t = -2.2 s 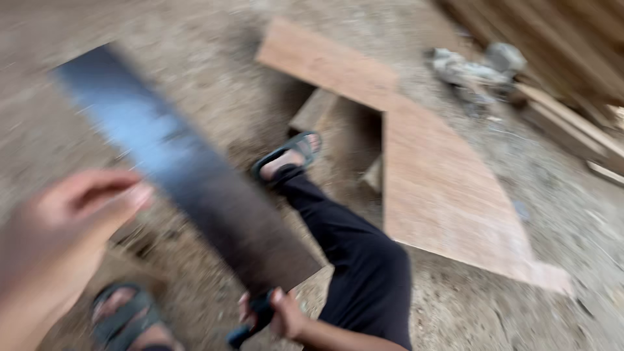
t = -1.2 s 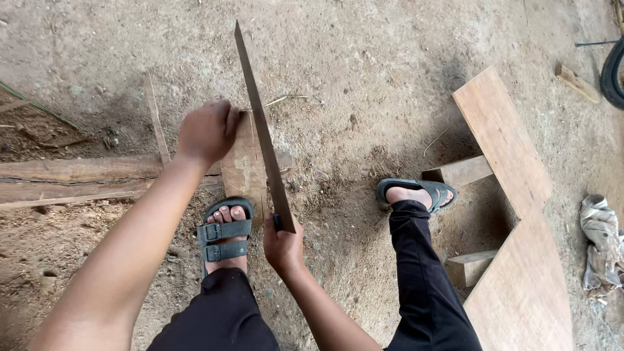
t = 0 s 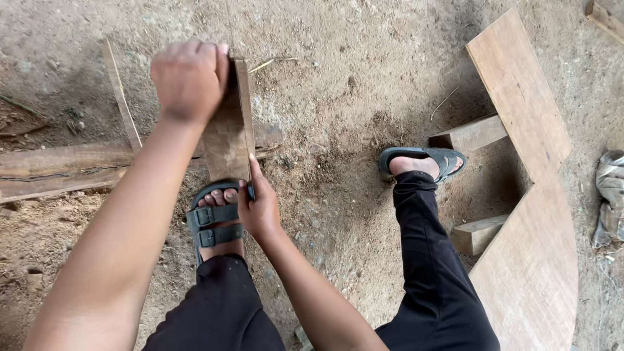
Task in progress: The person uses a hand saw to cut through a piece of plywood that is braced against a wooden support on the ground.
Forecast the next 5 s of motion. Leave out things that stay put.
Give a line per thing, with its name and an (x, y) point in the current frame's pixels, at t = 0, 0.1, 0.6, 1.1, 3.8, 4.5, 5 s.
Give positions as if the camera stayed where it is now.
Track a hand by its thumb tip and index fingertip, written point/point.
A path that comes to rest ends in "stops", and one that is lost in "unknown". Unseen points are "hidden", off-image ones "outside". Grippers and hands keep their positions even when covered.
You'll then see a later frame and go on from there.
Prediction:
hand saw: (241, 112) (245, 107) (243, 113) (248, 155) (237, 112) (246, 155) (245, 156)
short narrow wooden board: (227, 125) (225, 122) (224, 119) (220, 117) hidden (208, 121) (209, 120)
left hand: (218, 43)/(211, 65) (218, 41)/(210, 66) (210, 32)/(206, 64) (201, 28)/(197, 59) unknown
right hand: (243, 182)/(254, 151) (248, 183)/(257, 155) (254, 196)/(260, 166) (260, 232)/(265, 207) (253, 188)/(254, 179) (266, 229)/(266, 199) (266, 234)/(268, 206)

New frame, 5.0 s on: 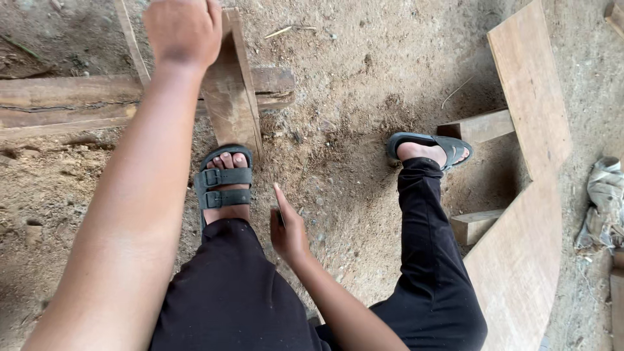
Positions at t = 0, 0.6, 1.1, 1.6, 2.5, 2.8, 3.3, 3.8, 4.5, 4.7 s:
hand saw: (255, 127) (247, 96) (252, 111) (238, 86) (254, 135) (250, 121) (247, 117) (251, 126) (254, 137) (245, 91)
left hand: outside/(204, 11) outside/(200, 19) outside/(198, 13) outside/(195, 15) stops
right hand: (271, 208)/(275, 180) (261, 182)/(266, 151) (266, 190)/(270, 158) (260, 179)/(263, 148) (269, 214)/(271, 203) (265, 215)/(267, 181) (268, 201)/(272, 176) (267, 207)/(269, 178) (270, 219)/(274, 193) (263, 187)/(266, 160)

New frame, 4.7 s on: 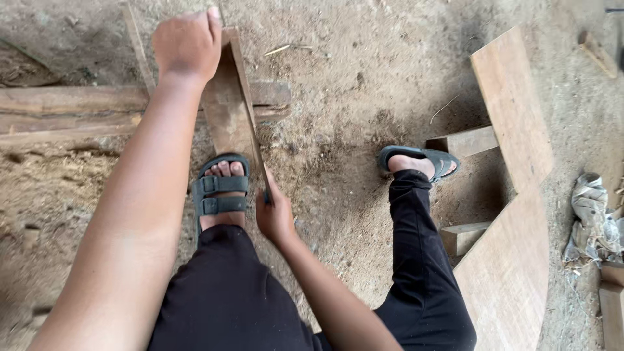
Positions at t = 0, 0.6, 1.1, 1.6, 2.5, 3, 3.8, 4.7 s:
hand saw: (248, 107) (254, 155) (253, 147) (250, 144) (243, 112) (247, 107) (260, 176) (255, 145)
left hand: (210, 16)/(206, 43) (204, 18)/(201, 47) (207, 15)/(204, 42) (207, 15)/(204, 47) (204, 18)/(200, 43) (205, 15)/(203, 40) (198, 14)/(199, 36) (197, 10)/(195, 33)
right hand: (263, 197)/(266, 172) (265, 231)/(269, 205) (267, 223)/(271, 194) (268, 215)/(268, 186) (262, 204)/(265, 176) (265, 195)/(269, 169) (278, 227)/(273, 214) (275, 206)/(268, 193)

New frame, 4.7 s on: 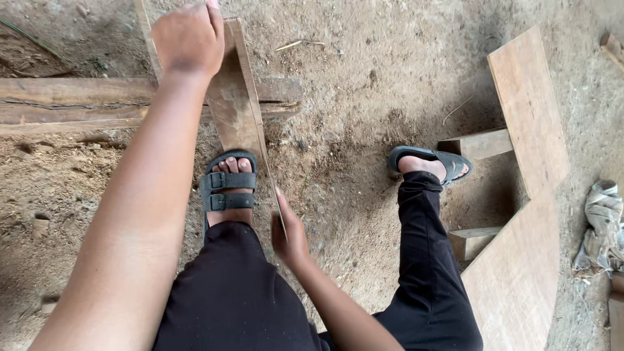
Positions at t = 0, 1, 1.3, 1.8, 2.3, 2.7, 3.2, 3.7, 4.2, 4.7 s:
hand saw: (261, 141) (245, 110) (254, 135) (261, 160) (261, 168) (259, 152) (256, 139) (246, 111) stops
short narrow wooden board: (232, 89) (223, 96) (228, 89) (227, 95) (225, 91) (227, 86) (228, 89) (222, 90) (221, 95) (222, 95)
left hand: (207, 4)/(205, 27) (208, 10)/(206, 32) (215, 12)/(209, 40) (210, 9)/(206, 42) (209, 6)/(204, 40) (210, 5)/(205, 42) outside/(198, 31) (200, 2)/(197, 32) (195, 5)/(193, 42) (194, 9)/(193, 34)
right hand: (279, 204)/(273, 190) (267, 197)/(268, 167) (271, 213)/(274, 186) (275, 227)/(274, 201) (274, 234)/(272, 215) (277, 219)/(271, 201) (273, 207)/(268, 187) (270, 190)/(264, 172) (266, 189)/(266, 170) (268, 190)/(268, 164)

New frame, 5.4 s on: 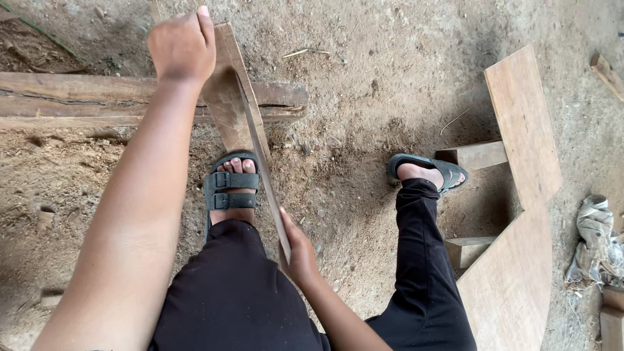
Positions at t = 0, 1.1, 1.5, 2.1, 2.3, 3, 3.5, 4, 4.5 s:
hand saw: (265, 175) (267, 169) (256, 131) (265, 153) (259, 141) (291, 236) (407, 223) (410, 220) (381, 197)
short narrow wooden board: (230, 93) (227, 90) (229, 94) (229, 93) (227, 90) (219, 98) (271, 106) (290, 139) (275, 122)
left hand: (203, 10)/(202, 43) (198, 8)/(198, 40) (198, 11)/(197, 36) (206, 12)/(203, 46) (212, 10)/(207, 38) (193, 13)/(191, 42) (293, 66)/(267, 67) (291, 185)/(293, 183) (272, 160)/(265, 152)
right hand: (288, 223)/(281, 206) (294, 213)/(285, 202) (285, 193)/(286, 174) (286, 224)/(284, 195) (283, 214)/(284, 187) (318, 284)/(318, 258) (373, 266)/(372, 275) (377, 256)/(378, 263) (355, 244)/(354, 256)

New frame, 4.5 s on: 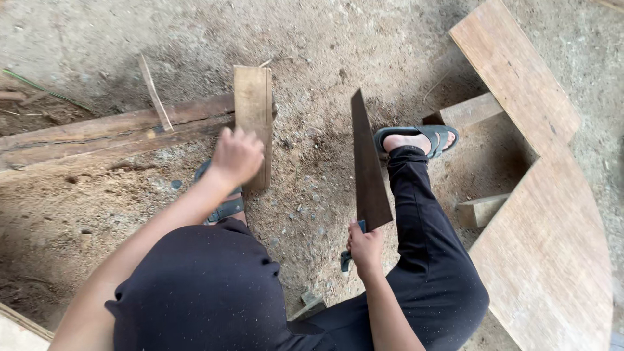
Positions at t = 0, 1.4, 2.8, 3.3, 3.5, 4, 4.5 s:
hand saw: (369, 171) (261, 94) hidden hidden hidden (255, 121) (251, 110)
short narrow wooden board: (253, 122) (236, 108) hidden hidden hidden (241, 111) (239, 116)
left hand: (259, 155)/(252, 150) (215, 39)/(217, 61) unknown
right hand: (353, 221)/(353, 232) (264, 160)/(266, 174) (297, 111)/(300, 95) (340, 47)/(344, 33) (328, 95)/(330, 82) (270, 175)/(270, 154) (263, 168)/(266, 145)

